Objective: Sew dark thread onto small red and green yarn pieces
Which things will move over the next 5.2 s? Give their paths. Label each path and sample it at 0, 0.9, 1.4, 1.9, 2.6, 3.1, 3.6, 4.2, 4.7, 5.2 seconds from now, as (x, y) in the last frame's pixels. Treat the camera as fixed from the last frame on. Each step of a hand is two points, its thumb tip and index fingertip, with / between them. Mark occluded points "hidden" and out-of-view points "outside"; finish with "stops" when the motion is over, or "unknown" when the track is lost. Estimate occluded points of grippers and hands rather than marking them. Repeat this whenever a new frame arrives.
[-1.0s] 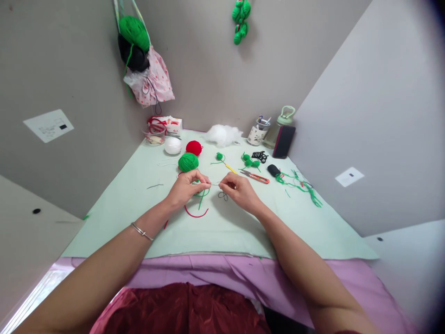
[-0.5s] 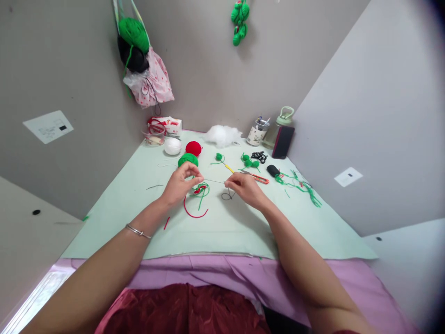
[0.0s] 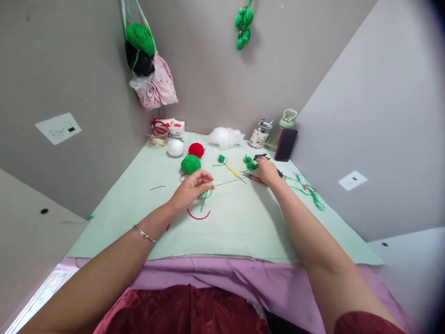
dark thread with needle: (235, 180) (224, 204) stops
small green crocheted piece: (252, 166) (212, 178) (205, 172) (205, 175) (207, 177) (210, 180) (214, 176) (211, 179) stops
left hand: (214, 184)/(212, 181) (212, 180)/(210, 176) (204, 171)/(204, 169) (207, 175)/(206, 169) (210, 179)/(206, 172) (213, 184)/(209, 176) (195, 160)/(192, 174) (213, 183)/(213, 173) (216, 187)/(215, 177) (215, 186)/(214, 177)
right hand: (260, 168)/(255, 164) (219, 177)/(216, 185) (224, 177)/(219, 174) (218, 186)/(218, 192) (216, 185)/(212, 184) (215, 188)/(218, 188) (218, 183)/(221, 183) (216, 186)/(218, 186) stops

